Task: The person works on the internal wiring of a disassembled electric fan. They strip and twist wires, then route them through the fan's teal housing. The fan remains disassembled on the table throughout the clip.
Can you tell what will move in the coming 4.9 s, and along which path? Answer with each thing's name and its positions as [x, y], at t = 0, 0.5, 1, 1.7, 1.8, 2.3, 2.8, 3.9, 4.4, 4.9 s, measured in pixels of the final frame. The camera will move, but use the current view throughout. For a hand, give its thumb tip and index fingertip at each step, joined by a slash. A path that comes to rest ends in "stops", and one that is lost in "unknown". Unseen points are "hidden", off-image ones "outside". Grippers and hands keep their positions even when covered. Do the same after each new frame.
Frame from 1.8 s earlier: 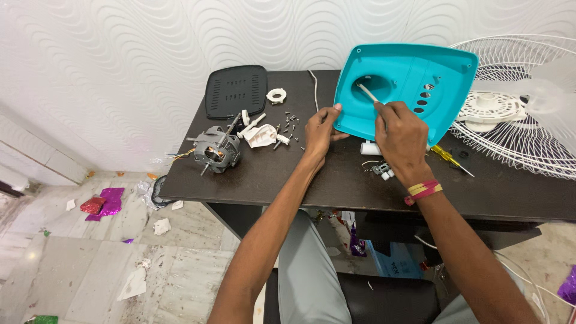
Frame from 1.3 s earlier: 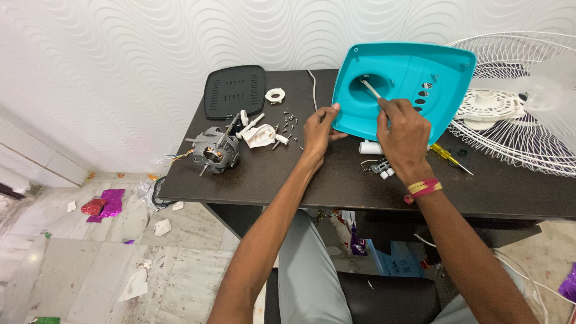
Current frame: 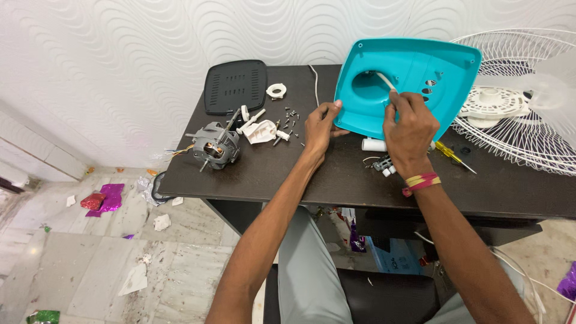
white sheathed wire cable: [388, 83] [375, 87] [385, 82] [389, 86] [391, 88] [387, 90] [383, 87] [387, 84] [380, 87] [377, 89]
right hand: [391, 103]/[393, 92] [386, 104]/[383, 94] [397, 97]/[394, 89] [398, 108]/[397, 95] [403, 107]/[400, 97] [399, 109]/[400, 99] [396, 107]/[392, 99] [396, 104]/[394, 94] [394, 110]/[388, 94] [392, 115]/[389, 94]

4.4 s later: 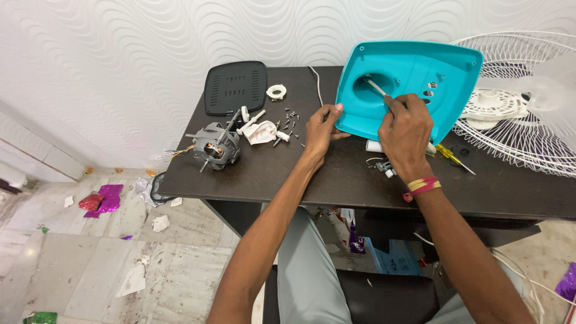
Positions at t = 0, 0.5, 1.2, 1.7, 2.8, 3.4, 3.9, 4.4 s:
teal plastic fan base housing: [409, 90] [407, 91] [408, 91] [401, 96] [386, 96] stops
white sheathed wire cable: [379, 89] [376, 92] [387, 92] [397, 97] [380, 92] [450, 111] [434, 133] [434, 124]
left hand: [340, 104]/[344, 113] [338, 105]/[343, 114] [339, 105]/[342, 114] [340, 105]/[332, 105] [357, 123]/[357, 116] [347, 115]/[345, 112] [341, 113]/[334, 120] [354, 121]/[358, 139]
right hand: [394, 112]/[388, 97] [392, 117]/[388, 97] [395, 116]/[391, 103] [407, 113]/[403, 103] [384, 116]/[385, 92] [374, 118]/[374, 113] [357, 129]/[354, 125] [357, 113]/[365, 108]

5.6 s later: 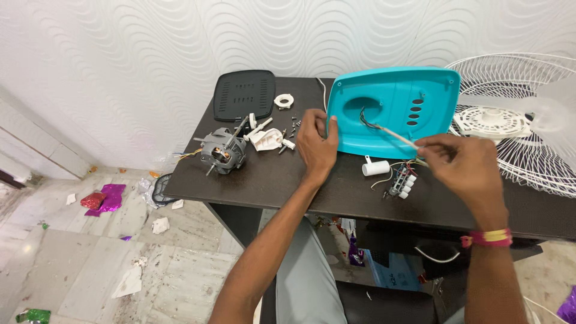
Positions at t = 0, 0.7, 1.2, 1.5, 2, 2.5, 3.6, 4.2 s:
teal plastic fan base housing: [392, 111] [416, 110] [416, 101] [421, 107] [428, 109] stops
white sheathed wire cable: [400, 138] [394, 114] [392, 105] [405, 106] [405, 113] [396, 111] [410, 113] [404, 108]
left hand: [334, 117]/[326, 119] [350, 118]/[348, 120] [350, 118]/[349, 118] [354, 120]/[352, 120] [359, 122]/[356, 121] stops
right hand: [422, 151]/[422, 140] [407, 128]/[405, 121] [403, 116]/[402, 107] [409, 121]/[409, 114] [398, 133]/[396, 129] [404, 127]/[400, 120] [406, 133]/[403, 127] [415, 123]/[411, 118]

